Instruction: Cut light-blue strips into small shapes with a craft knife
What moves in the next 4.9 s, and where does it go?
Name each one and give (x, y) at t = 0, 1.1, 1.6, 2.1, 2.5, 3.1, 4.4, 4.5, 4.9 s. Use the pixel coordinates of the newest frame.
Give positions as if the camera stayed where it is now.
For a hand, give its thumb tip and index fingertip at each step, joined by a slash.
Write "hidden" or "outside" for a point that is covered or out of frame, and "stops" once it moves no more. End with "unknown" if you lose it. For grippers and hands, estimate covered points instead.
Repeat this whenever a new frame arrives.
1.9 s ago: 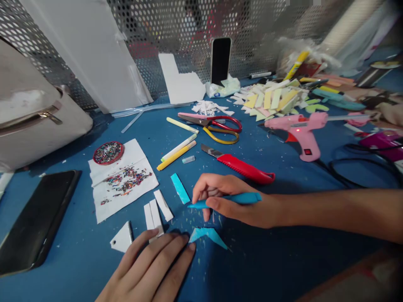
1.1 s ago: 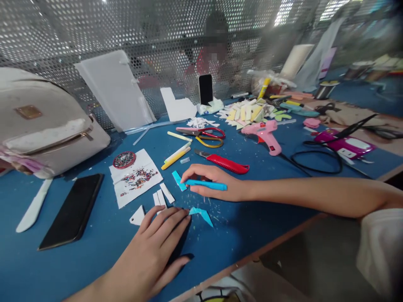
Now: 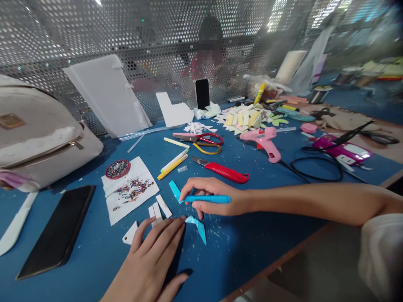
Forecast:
blue pen-shaped craft knife: (207, 199) (202, 201) (205, 202) (213, 209) (212, 216) (212, 214) stops
light-blue V-shaped piece: (198, 225) (188, 229) (186, 230) (187, 242) stops
left hand: (185, 270)/(188, 228) (170, 243)/(178, 238) (175, 241)/(179, 235) (188, 256)/(184, 236) (185, 240)/(187, 235) (185, 237)/(186, 234) stops
right hand: (193, 207)/(182, 203) (192, 210)/(179, 208) (193, 210)/(183, 206) (188, 215)/(198, 223) (190, 223)/(203, 223) (190, 224)/(205, 221) (189, 222)/(206, 218) stops

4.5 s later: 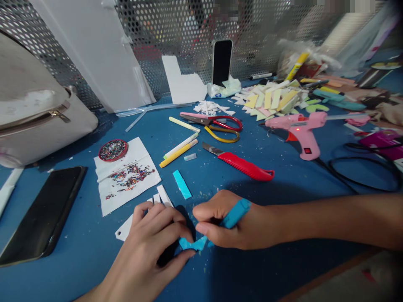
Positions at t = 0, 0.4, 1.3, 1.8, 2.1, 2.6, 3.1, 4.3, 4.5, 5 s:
blue pen-shaped craft knife: (227, 222) (228, 221) (228, 219) (228, 215) (228, 217) (229, 216) (229, 215) (228, 213) (228, 213) (229, 219)
right hand: (197, 229)/(221, 226) (197, 228)/(221, 225) (196, 225)/(222, 223) (196, 224)/(221, 223) (195, 223)/(222, 223) (196, 224)/(222, 223) (195, 220)/(221, 221) (195, 219)/(221, 221) (195, 219)/(222, 222) (196, 230)/(218, 226)

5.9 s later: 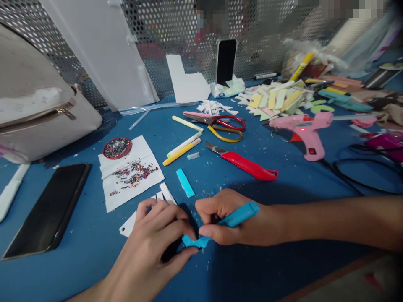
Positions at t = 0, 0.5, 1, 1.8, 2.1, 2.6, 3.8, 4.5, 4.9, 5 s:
blue pen-shaped craft knife: (232, 221) (231, 215) (231, 216) (230, 216) (230, 214) (230, 214) (231, 211) (232, 212) (239, 214) (241, 216)
left hand: (195, 241)/(195, 236) (195, 241)/(194, 236) (195, 242)/(195, 236) (195, 241)/(194, 236) (195, 240)/(195, 237) (196, 241)/(195, 238) (196, 241)/(194, 236) (201, 247)/(197, 234) (189, 244)/(188, 232) (188, 243)/(187, 233)
right hand: (199, 236)/(219, 229) (200, 226)/(223, 225) (197, 226)/(221, 224) (197, 224)/(221, 221) (197, 221)/(220, 222) (198, 220)/(222, 219) (200, 218)/(223, 221) (201, 221)/(222, 222) (208, 228)/(220, 228) (211, 231)/(219, 231)

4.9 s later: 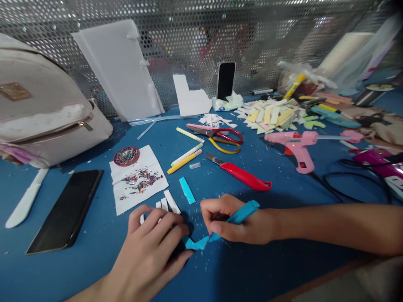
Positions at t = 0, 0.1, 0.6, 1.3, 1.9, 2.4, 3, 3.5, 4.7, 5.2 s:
blue pen-shaped craft knife: (234, 220) (235, 221) (234, 217) (228, 219) (228, 217) (230, 216) (229, 215) (229, 212) stops
light-blue V-shaped piece: (197, 245) (197, 244) (201, 236) (204, 234) stops
left hand: (190, 246)/(190, 235) (189, 246)/(189, 236) (203, 242)/(197, 232) (205, 237)/(200, 231) stops
right hand: (207, 231)/(218, 232) (209, 233)/(217, 234) (208, 217)/(221, 226) (203, 223)/(221, 221) (203, 221)/(223, 221) (203, 219)/(224, 220) (201, 217)/(220, 221) (201, 214)/(222, 219) (202, 211)/(224, 216) (201, 211)/(225, 216)

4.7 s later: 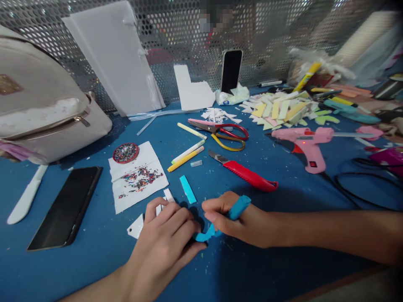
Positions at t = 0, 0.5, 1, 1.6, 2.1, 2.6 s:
blue pen-shaped craft knife: (232, 215) (232, 212) (231, 213) (231, 212) (234, 212) (240, 213)
left hand: (205, 242)/(201, 233) (204, 242)/(201, 234) (204, 241)/(200, 233) (205, 241)/(200, 234) (204, 241)/(200, 234) (200, 254)/(196, 233)

